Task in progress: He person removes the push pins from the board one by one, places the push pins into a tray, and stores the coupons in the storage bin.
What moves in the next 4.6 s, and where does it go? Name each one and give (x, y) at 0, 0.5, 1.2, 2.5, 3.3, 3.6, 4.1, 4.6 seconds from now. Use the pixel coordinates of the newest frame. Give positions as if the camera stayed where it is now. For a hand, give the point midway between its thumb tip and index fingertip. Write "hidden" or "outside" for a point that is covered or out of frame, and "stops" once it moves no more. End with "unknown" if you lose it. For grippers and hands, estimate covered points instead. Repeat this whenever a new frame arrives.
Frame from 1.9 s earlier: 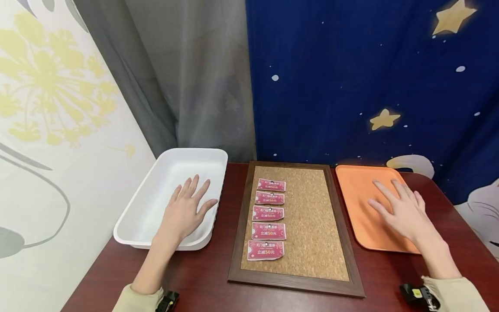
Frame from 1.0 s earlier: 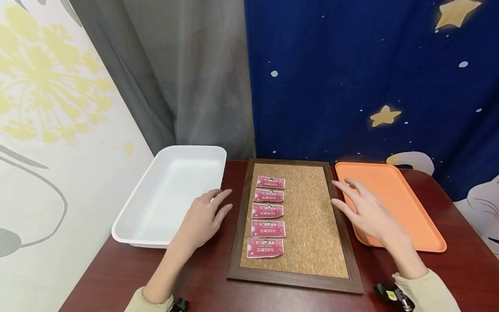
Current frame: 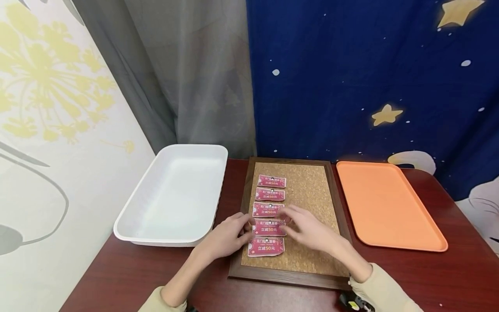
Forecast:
pink coupon: (266, 247) (266, 247) (266, 247) (264, 248) (261, 241) (257, 232) (241, 213) (219, 199)
metal push pin: (267, 240) (267, 240) (267, 241) (267, 240) (285, 220) (300, 213) (333, 204) (358, 202)
left hand: (249, 231) (250, 239) (249, 241) (249, 241) (244, 234) (239, 226) (222, 212) (200, 201)
right hand: (274, 223) (264, 241) (263, 242) (264, 243) (283, 224) (299, 217) (330, 206) (355, 201)

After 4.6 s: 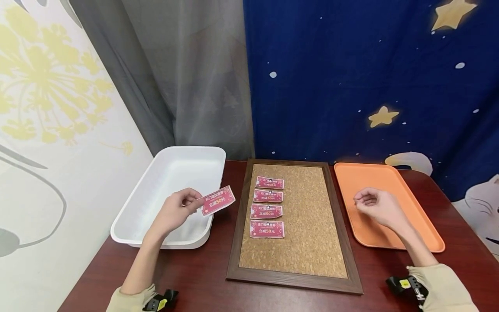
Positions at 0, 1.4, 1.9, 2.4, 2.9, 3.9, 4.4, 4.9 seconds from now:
pink coupon: (217, 200) (182, 207) (178, 206) stops
metal push pin: (356, 203) (395, 210) stops
left hand: (198, 203) (163, 213) (160, 210) (170, 198) (196, 198) (240, 213) (246, 220) (248, 224)
right hand: (352, 202) (394, 210) (395, 211) (393, 204) (366, 193) (290, 205) (266, 220) (264, 226)

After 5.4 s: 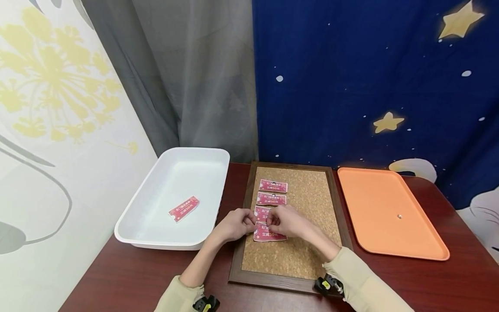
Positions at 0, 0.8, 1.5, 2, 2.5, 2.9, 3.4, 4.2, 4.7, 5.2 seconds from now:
pink coupon: (269, 233) (269, 233) (269, 233) (268, 230) (262, 221) (254, 209) (234, 198) (202, 198) (193, 201) (190, 202)
metal push pin: (270, 226) (270, 226) (270, 226) (273, 222) (285, 211) (302, 206) (322, 202) (354, 202) (376, 204) (403, 215)
left hand: (251, 228) (251, 230) (250, 230) (249, 226) (242, 217) (233, 208) (213, 201) (182, 202) (172, 205) (169, 206)
right hand: (266, 228) (267, 228) (268, 228) (271, 222) (283, 213) (298, 207) (319, 201) (350, 200) (374, 203) (403, 213)

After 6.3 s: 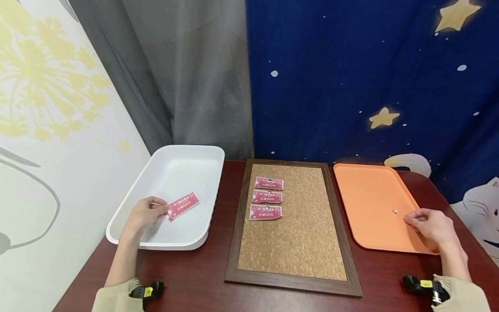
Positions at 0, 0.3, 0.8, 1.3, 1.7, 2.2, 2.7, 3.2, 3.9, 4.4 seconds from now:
left hand: (160, 207) (159, 206) (161, 200) (177, 196) (195, 199) (216, 203) (233, 204) (243, 206) (248, 207) (248, 209)
right hand: (408, 219) (409, 218) (406, 210) (387, 202) (366, 196) (340, 196) (311, 197) (283, 202) (265, 208) (264, 208)

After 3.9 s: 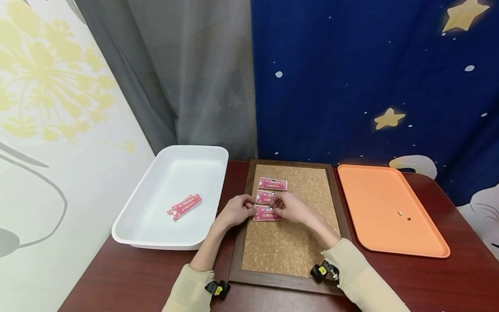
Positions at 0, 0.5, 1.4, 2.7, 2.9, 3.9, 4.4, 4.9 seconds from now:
pink coupon: (267, 213) (267, 213) (268, 214) (266, 213) (266, 213) (266, 208) (261, 202) (248, 197)
metal push pin: (271, 209) (271, 208) (270, 208) (271, 208) (271, 208) (281, 196) (294, 197) (310, 196)
left hand: (252, 208) (252, 209) (253, 213) (253, 213) (252, 213) (249, 207) (243, 202) (228, 200)
right hand: (269, 209) (268, 209) (268, 209) (269, 210) (269, 210) (278, 199) (291, 199) (308, 197)

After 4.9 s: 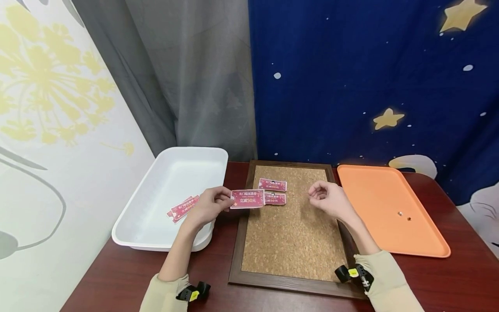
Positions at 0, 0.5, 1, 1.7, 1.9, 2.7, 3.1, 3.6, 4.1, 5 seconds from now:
pink coupon: (247, 198) (223, 195) (205, 196) (187, 195) (184, 197) (182, 203) (183, 206) (186, 207) stops
metal push pin: (310, 197) (332, 195) (356, 198) (387, 204) (398, 206) (412, 216) (413, 218) (414, 219) (414, 219) hidden
left hand: (228, 201) (205, 199) (186, 201) (169, 202) (166, 203) (163, 209) (163, 211) (162, 209) (164, 204) (188, 199)
right hand: (307, 198) (329, 195) (353, 196) (385, 201) (396, 202) (417, 213) (417, 217) (422, 215) (409, 206) (376, 195)

